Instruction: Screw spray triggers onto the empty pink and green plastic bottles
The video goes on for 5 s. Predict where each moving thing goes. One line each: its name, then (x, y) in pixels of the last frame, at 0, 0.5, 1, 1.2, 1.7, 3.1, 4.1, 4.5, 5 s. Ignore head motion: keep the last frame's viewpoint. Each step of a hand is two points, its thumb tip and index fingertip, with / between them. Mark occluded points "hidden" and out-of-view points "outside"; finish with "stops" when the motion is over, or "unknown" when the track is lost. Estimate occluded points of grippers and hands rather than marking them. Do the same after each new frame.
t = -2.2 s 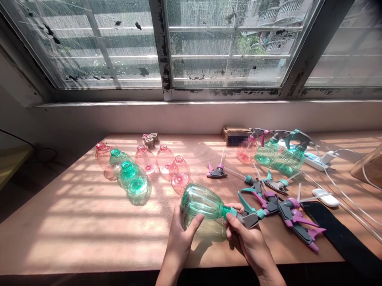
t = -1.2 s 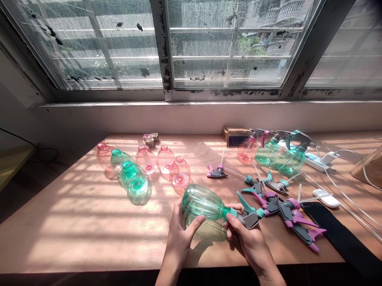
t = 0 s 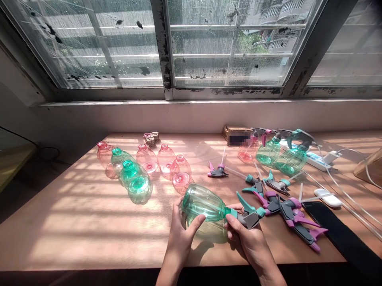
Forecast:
right hand: (228, 213)/(228, 211) (229, 211)/(230, 209) (231, 210)/(231, 209) (230, 212)/(230, 201) (231, 210)/(233, 204) (231, 210)/(230, 207) stops

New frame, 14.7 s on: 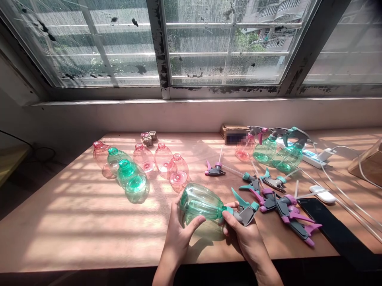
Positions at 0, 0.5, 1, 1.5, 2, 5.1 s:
green plastic bottle: (201, 203) (199, 203) (202, 201) (200, 200) (192, 217) (260, 158)
teal and grey spray trigger: (245, 214) (244, 216) (247, 215) (244, 217) (238, 236) (266, 138)
left hand: (201, 214)/(186, 195) (198, 210)/(186, 197) (203, 214)/(188, 195) (196, 207)/(188, 193) (173, 208)/(174, 199) unknown
right hand: (223, 210)/(226, 211) (221, 213)/(223, 211) (225, 211)/(227, 211) (221, 215)/(218, 213) (214, 229)/(216, 225) (294, 173)/(308, 168)

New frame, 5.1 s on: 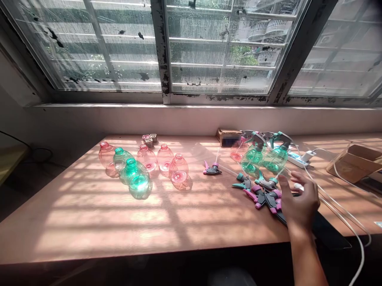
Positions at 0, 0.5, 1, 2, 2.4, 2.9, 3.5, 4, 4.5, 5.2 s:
pink plastic bottle: (179, 169) (179, 169) (179, 169) (192, 202) (192, 199) (191, 193) (190, 193) (195, 190) (199, 202) (202, 197)
pink and grey spray trigger: (212, 169) (212, 169) (212, 169) (208, 170) (221, 204) (281, 205) (275, 202) (242, 197) (236, 197) (238, 200)
right hand: (279, 168)/(290, 165) (242, 188)/(242, 186) (230, 196)/(229, 190) (202, 174)/(201, 166) (220, 208)/(215, 195) (277, 208)/(276, 205) (274, 202)/(271, 207) (233, 193)/(230, 201) (226, 196)/(221, 197) (220, 201)/(220, 202)

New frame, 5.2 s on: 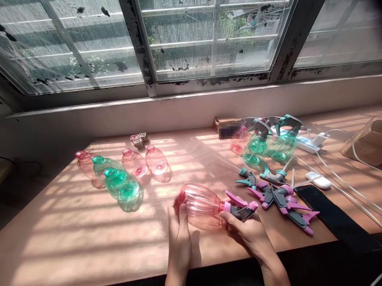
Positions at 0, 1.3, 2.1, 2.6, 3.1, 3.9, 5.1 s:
pink plastic bottle: (201, 203) (205, 197) (194, 200) (202, 198) (199, 199) (199, 201) (203, 198)
pink and grey spray trigger: (241, 210) (249, 208) (240, 219) (250, 208) (245, 211) (244, 213) (246, 207)
left hand: (182, 202)/(182, 194) (202, 210)/(187, 191) (190, 202)/(178, 194) (203, 211)/(184, 191) (200, 208)/(181, 192) (202, 209)/(185, 193) (205, 211)/(183, 191)
right hand: (220, 209)/(221, 208) (226, 206)/(225, 205) (218, 217)/(215, 211) (227, 204)/(226, 202) (223, 207)/(223, 206) (222, 209)/(223, 207) (225, 205)/(225, 207)

